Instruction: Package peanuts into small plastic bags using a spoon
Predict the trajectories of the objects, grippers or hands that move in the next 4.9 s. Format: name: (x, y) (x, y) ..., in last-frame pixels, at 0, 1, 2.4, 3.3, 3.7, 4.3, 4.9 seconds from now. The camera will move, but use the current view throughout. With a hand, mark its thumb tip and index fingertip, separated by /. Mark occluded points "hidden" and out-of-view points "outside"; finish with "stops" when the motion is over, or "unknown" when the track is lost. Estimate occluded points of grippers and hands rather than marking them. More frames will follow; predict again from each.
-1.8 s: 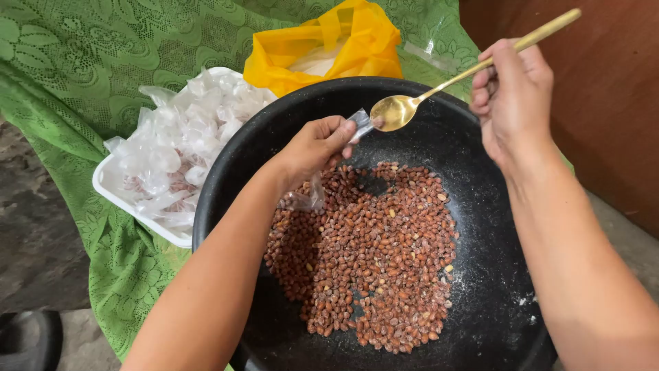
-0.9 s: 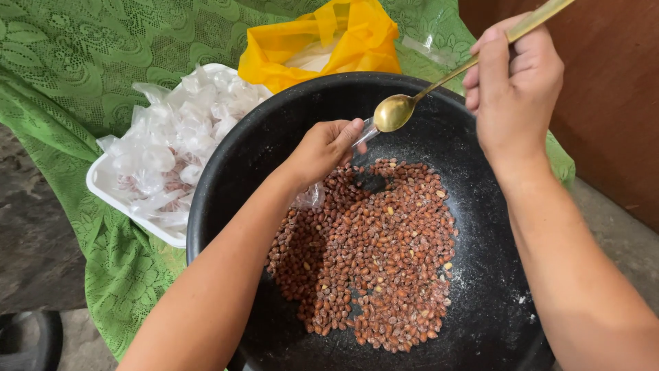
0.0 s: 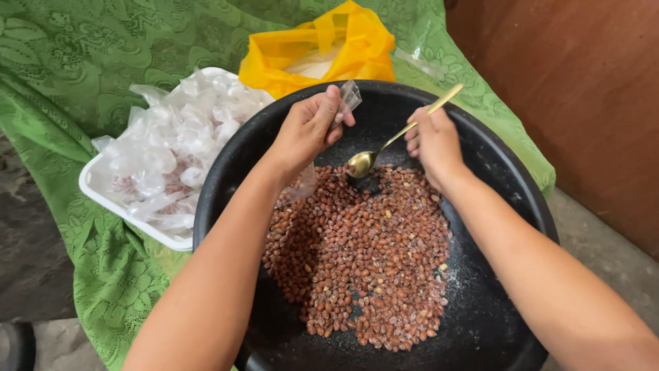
long gold spoon: (404, 131) (453, 79) (392, 208) stops
small clear plastic bag: (320, 146) (326, 176) (391, 134) (365, 138) (366, 109) (401, 130) hidden
left hand: (338, 86)/(356, 118) (355, 120)/(359, 152) (404, 80)/(422, 46) (368, 102)/(370, 96) (371, 102)/(362, 76) (391, 127)/(400, 138) (284, 59)/(260, 51)
right hand: (420, 115)/(410, 121) (474, 51)/(462, 67) (413, 81)/(419, 83) (376, 189)/(388, 195) (380, 109)/(390, 99) (377, 121)/(383, 114) (363, 220)/(359, 210)

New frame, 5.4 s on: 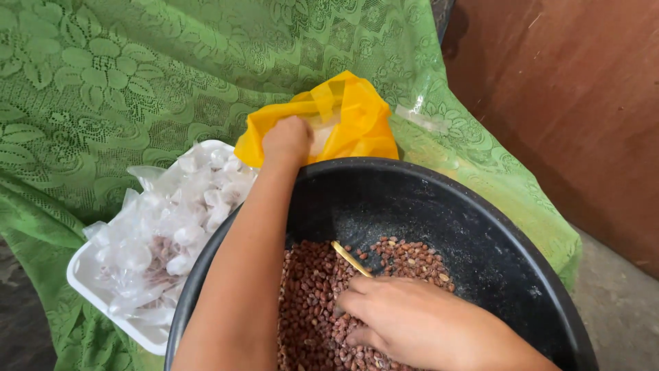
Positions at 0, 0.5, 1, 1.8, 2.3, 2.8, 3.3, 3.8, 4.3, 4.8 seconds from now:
small clear plastic bag: hidden hidden (323, 108) (357, 185) (350, 246) (360, 250) (333, 292) (334, 275) (342, 270) (351, 230)
left hand: (306, 138)/(308, 137) (313, 145)/(304, 138) (315, 100)/(317, 103) (293, 208)/(290, 197) (345, 203)/(339, 201) (380, 227)/(367, 218) (365, 205)/(366, 214) (360, 208)/(359, 213) (360, 215)/(355, 218) (359, 221)/(353, 221)
right hand: (352, 340)/(358, 322) (350, 352)/(348, 324) (389, 206)/(380, 193) (442, 175)/(443, 152) (373, 222)/(369, 180) (395, 193)/(378, 177) (399, 184)/(382, 184) (377, 211)/(385, 193) (374, 214)/(382, 203) (398, 196)/(396, 194)

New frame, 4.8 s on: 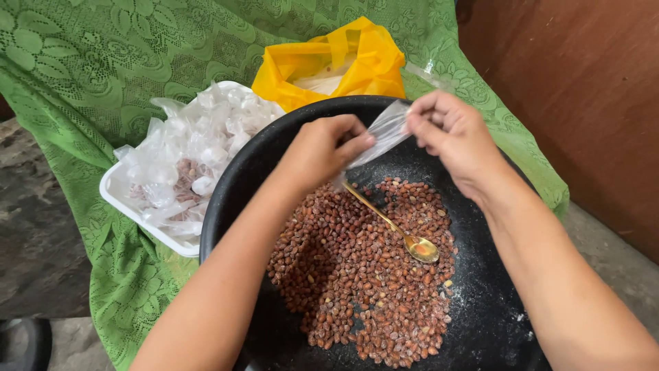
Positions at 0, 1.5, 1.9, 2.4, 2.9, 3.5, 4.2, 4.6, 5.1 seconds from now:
long gold spoon: (390, 224) (408, 146) (405, 143) (417, 125) (410, 117) (403, 118) (396, 119) (410, 148) (412, 134)
small clear plastic bag: (366, 149) (305, 189) (304, 191) (308, 194) (310, 196) (329, 187) (321, 188) (303, 182) (296, 188)
left hand: (373, 140)/(367, 143) (334, 124)/(326, 159) (330, 127)/(320, 163) (338, 125)/(329, 162) (339, 125)/(353, 168) (336, 107)/(370, 157) (355, 125)/(360, 165) (334, 116)/(335, 158) (330, 120)/(330, 168)
right hand: (410, 118)/(409, 116) (426, 126)/(415, 132) (426, 125)/(413, 131) (441, 106)/(427, 111) (429, 94)/(413, 108) (406, 122)/(395, 124) (384, 125)/(384, 135) (425, 125)/(414, 137) (438, 115)/(422, 121)

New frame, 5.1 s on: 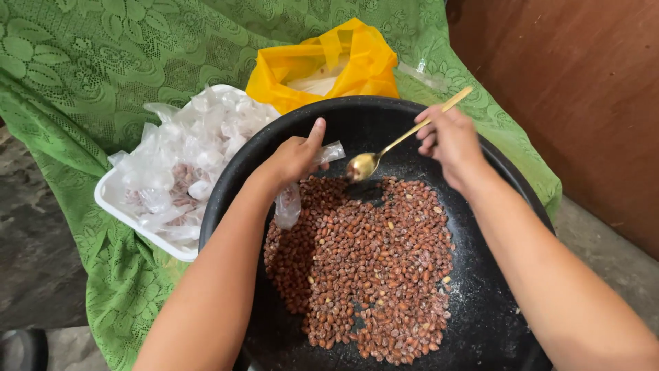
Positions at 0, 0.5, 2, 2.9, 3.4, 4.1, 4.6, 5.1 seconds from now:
long gold spoon: (408, 133) (433, 113) (446, 107) (449, 109) (471, 101) (465, 104) (449, 111) (447, 112)
small clear plastic bag: (293, 190) (309, 186) (340, 207) (329, 232) (327, 205) (323, 210) stops
left hand: (326, 121)/(327, 168) (343, 124)/(341, 168) (372, 178)/(360, 196) (384, 231)/(372, 229) (358, 143)/(356, 168) (361, 176)/(357, 173) (361, 171)/(356, 171) (360, 171)/(354, 172)
right hand: (432, 114)/(417, 119) (462, 91)/(452, 96) (479, 79)/(463, 90) (483, 81)/(467, 91) (508, 77)/(493, 84) (499, 79)/(488, 87) (481, 79)/(468, 92) (480, 80)/(466, 93)

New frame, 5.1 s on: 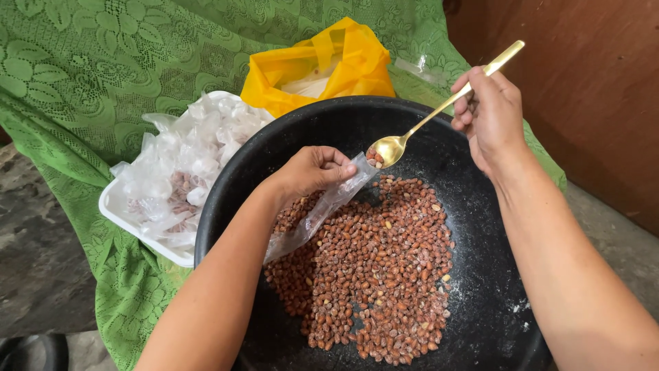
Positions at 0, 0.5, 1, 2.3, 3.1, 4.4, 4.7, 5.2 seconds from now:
long gold spoon: (439, 109) (440, 109) (444, 110) (440, 112) (431, 115) (382, 216) stops
small clear plastic bag: (318, 210) (319, 210) (320, 210) (322, 211) (323, 211) (337, 191) (396, 150) (379, 152)
left hand: (355, 171)/(350, 172) (353, 173)/(348, 172) (353, 170)/(346, 170) (356, 173)/(347, 176) (362, 169)/(358, 177) (372, 150)/(370, 109) (391, 181)/(398, 196) (378, 170)/(373, 187)
right hand: (470, 75)/(457, 88) (471, 77)/(459, 88) (472, 78)/(463, 87) (468, 79)/(459, 90) (455, 80)/(441, 93) (360, 144)/(360, 129) (450, 70)/(467, 68) (334, 183)/(322, 163)

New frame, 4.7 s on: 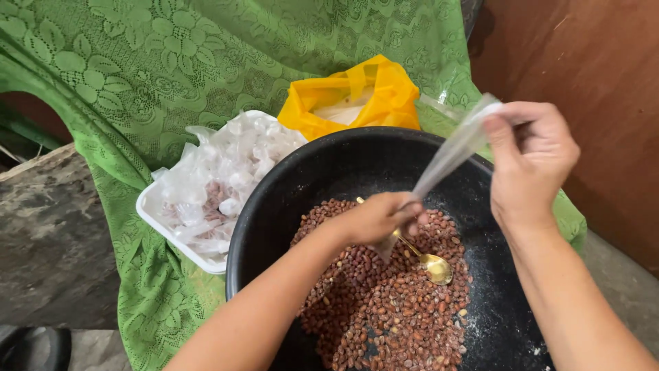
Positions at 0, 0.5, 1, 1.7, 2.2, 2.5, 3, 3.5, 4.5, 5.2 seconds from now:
small clear plastic bag: (427, 180) (409, 180) (393, 180) (388, 182) (390, 182) (381, 181) (400, 161) (238, 91) hidden hidden
left hand: (418, 209)/(423, 224) (404, 198)/(397, 213) (394, 198)/(379, 212) (381, 193)/(371, 189) (394, 162)/(394, 156) (387, 179)/(388, 154) (402, 171)/(395, 160) (252, 82)/(241, 86) (350, 112)/(339, 109) (339, 116)/(326, 114)
right hand: (487, 113)/(503, 113) (372, 205)/(363, 186) (440, 142)/(423, 146) (408, 177)/(401, 194) (398, 179)/(390, 182) (394, 171)/(392, 162) (409, 164)/(412, 163) (394, 183)/(391, 178) (387, 262)/(390, 247) (384, 252)/(385, 241)

